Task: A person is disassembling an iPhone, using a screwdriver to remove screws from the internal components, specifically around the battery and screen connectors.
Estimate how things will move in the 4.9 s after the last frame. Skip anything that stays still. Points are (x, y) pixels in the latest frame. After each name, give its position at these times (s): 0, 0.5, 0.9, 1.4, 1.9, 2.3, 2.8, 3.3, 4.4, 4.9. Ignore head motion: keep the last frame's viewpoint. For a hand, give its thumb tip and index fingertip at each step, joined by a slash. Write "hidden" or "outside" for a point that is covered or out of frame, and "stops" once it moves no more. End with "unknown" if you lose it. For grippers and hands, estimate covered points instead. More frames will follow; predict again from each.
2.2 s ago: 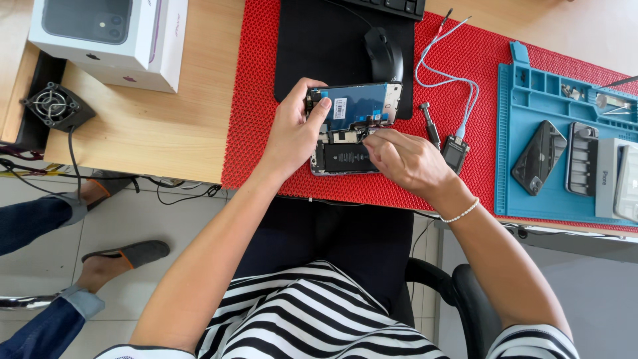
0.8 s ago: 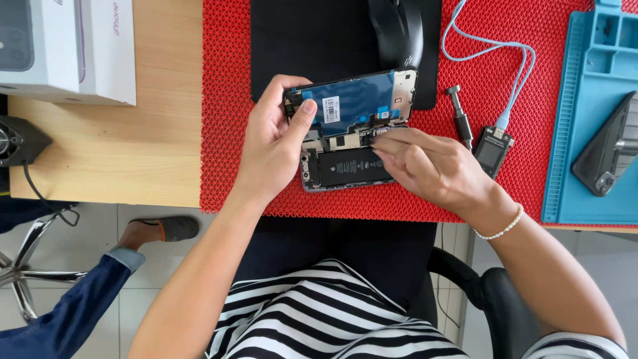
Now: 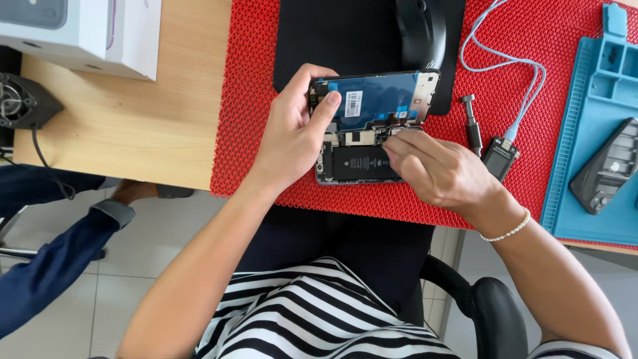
iPhone display assembly with blue backing: (373, 100) (372, 99) (385, 97) (349, 108) (357, 100) (357, 110) (386, 108) (384, 109) (386, 116) (370, 118)
silver connector cover plate: (359, 138) (359, 138) (359, 138) (359, 138) (359, 138) (359, 138) (359, 138) (359, 138) outside outside
tiny metal bracket: hidden (385, 140) (513, 117) (636, 95) (637, 98) outside outside outside hidden hidden
left hand: (340, 100)/(341, 87) (340, 99)/(341, 90) (353, 99)/(350, 90) (317, 111)/(309, 98) (329, 101)/(320, 90) (320, 118)/(319, 101) (353, 107)/(356, 100) (348, 113)/(361, 99) (352, 122)/(352, 109) (340, 120)/(335, 104)
right hand: (386, 159)/(412, 176) (391, 160)/(416, 177) (499, 157)/(526, 188) outside outside outside (382, 153)/(399, 164) (384, 160)/(394, 168) outside outside

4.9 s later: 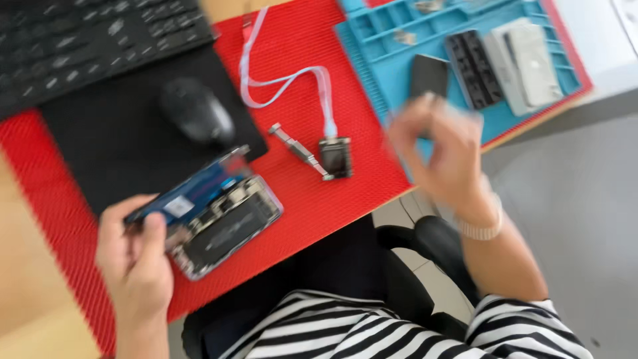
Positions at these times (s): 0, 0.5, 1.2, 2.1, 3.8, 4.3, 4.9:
iPhone display assembly with blue backing: (191, 194) (187, 186) (191, 188) (178, 189) hidden hidden (189, 189)
precision screwdriver: (298, 151) (298, 151) (399, 73) stops
black iPhone: (429, 85) (429, 85) (429, 85) (433, 90) (447, 96) stops
triangular pry pick: hidden hidden hidden hidden outside outside (550, 7)

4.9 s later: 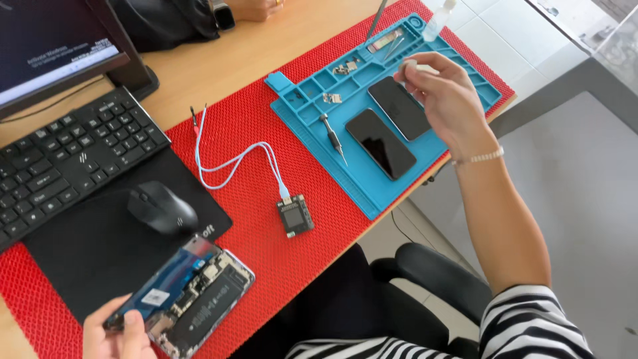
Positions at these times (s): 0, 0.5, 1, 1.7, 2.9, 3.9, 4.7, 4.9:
iPhone display assembly with blue backing: (167, 282) (175, 276) (161, 282) (151, 288) (147, 286) (133, 294) stops
triangular pry pick: (423, 69) (440, 191) (310, 255) (210, 277) (215, 264) (202, 293) stops
left hand: (134, 315)/(129, 303) (143, 311)/(138, 299) (140, 311)/(141, 297) (127, 316)/(128, 299) (122, 314)/(125, 296) (113, 319)/(127, 300) stops
right hand: (410, 71)/(407, 71) (435, 187)/(445, 208) (312, 256)/(317, 252) (218, 278)/(212, 268) (224, 262)/(217, 250) (216, 295)/(210, 301) stops

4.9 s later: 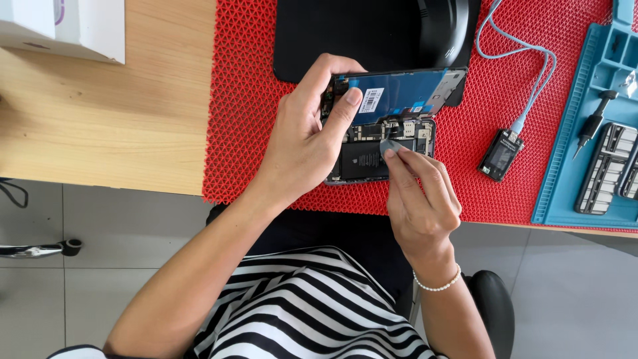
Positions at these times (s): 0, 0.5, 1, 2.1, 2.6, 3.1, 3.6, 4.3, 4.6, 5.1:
iPhone display assembly with blue backing: (395, 96) (396, 94) (393, 92) (401, 85) (395, 84) (394, 82) (395, 84) (395, 82) (381, 67) outside
triangular pry pick: (389, 148) (389, 148) (392, 146) (394, 155) (422, 174) (388, 145) (388, 141) (389, 137) (445, 163) (479, 190)
left hand: (361, 94)/(367, 86) (362, 94)/(367, 86) (361, 97)/(369, 91) (362, 101)/(374, 95) (358, 96)/(365, 90) (355, 95)/(356, 80) (356, 99)/(362, 86) (355, 97)/(360, 84) (325, 80)/(328, 67) (282, 39)/(277, 5)
right hand: (391, 161)/(390, 157) (385, 163)/(389, 159) (392, 158)/(391, 153) (388, 168)/(389, 159) (418, 184)/(433, 177) (391, 152)/(398, 146) (388, 143)/(397, 142) (394, 143)/(400, 136) (451, 170)/(458, 168) (482, 203)/(488, 212)

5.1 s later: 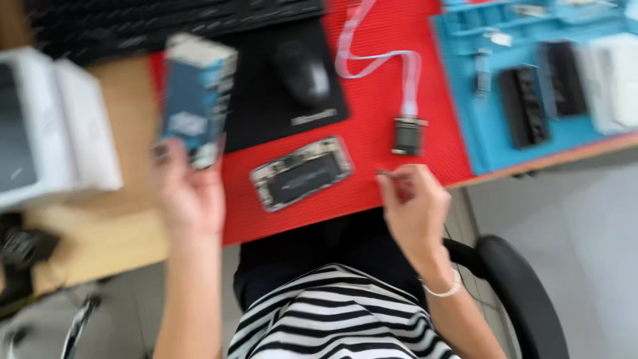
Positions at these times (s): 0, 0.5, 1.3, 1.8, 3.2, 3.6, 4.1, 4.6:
iPhone display assembly with blue backing: (196, 98) (209, 135) (230, 198) (194, 180) (176, 211) (118, 233) (149, 241) (211, 205)
opened iPhone body with battery: (301, 174) (301, 174) (301, 174) (301, 174) (188, 112) (159, 112) (170, 123) (170, 123)
triangular pry pick: (384, 174) (451, 204) (452, 129) (475, 128) stops
left hand: (180, 147)/(177, 130) (481, 34)/(501, 24) (168, 194)/(217, 159) (139, 166)/(210, 145) (132, 184)/(187, 150) (89, 213)/(148, 164) (116, 220)/(198, 172) (180, 181)/(241, 149)
right hand: (389, 182)/(396, 186) (457, 215)/(452, 213) (459, 134)/(456, 136) (407, 151)/(424, 120) (187, 151)/(204, 102) (151, 154)/(175, 90) (280, 177)/(282, 149) (308, 173)/(305, 163)

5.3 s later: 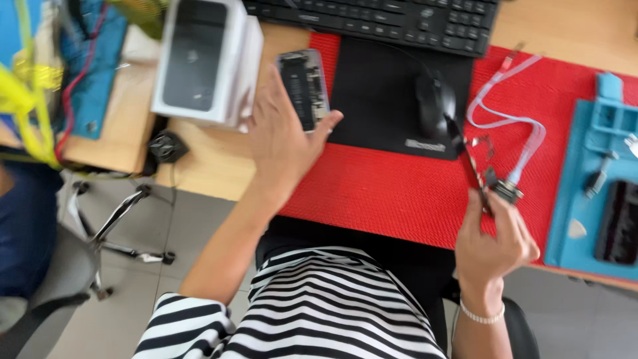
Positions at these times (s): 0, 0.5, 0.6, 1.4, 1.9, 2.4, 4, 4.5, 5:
iPhone display assembly with blue backing: (469, 165) (563, 128) (558, 127) stops
opened iPhone body with battery: (303, 90) (301, 97) (317, 123) (430, 183) (431, 190) (433, 191) (432, 173) (400, 146) (435, 155)
left hand: (340, 120)/(270, 75) (327, 121)/(280, 58) (349, 135)/(301, 81) (421, 195)/(425, 164) (424, 215)/(420, 176) (421, 225)/(414, 183) (425, 190)/(406, 156) (402, 126)/(433, 117) (434, 129)/(485, 126)
right hand: (475, 196)/(484, 195) (541, 165)/(545, 160) (521, 162)/(537, 157) (451, 242)/(472, 216) (462, 254)/(467, 230) (472, 253)/(462, 230) (498, 234)/(497, 207) outside outside

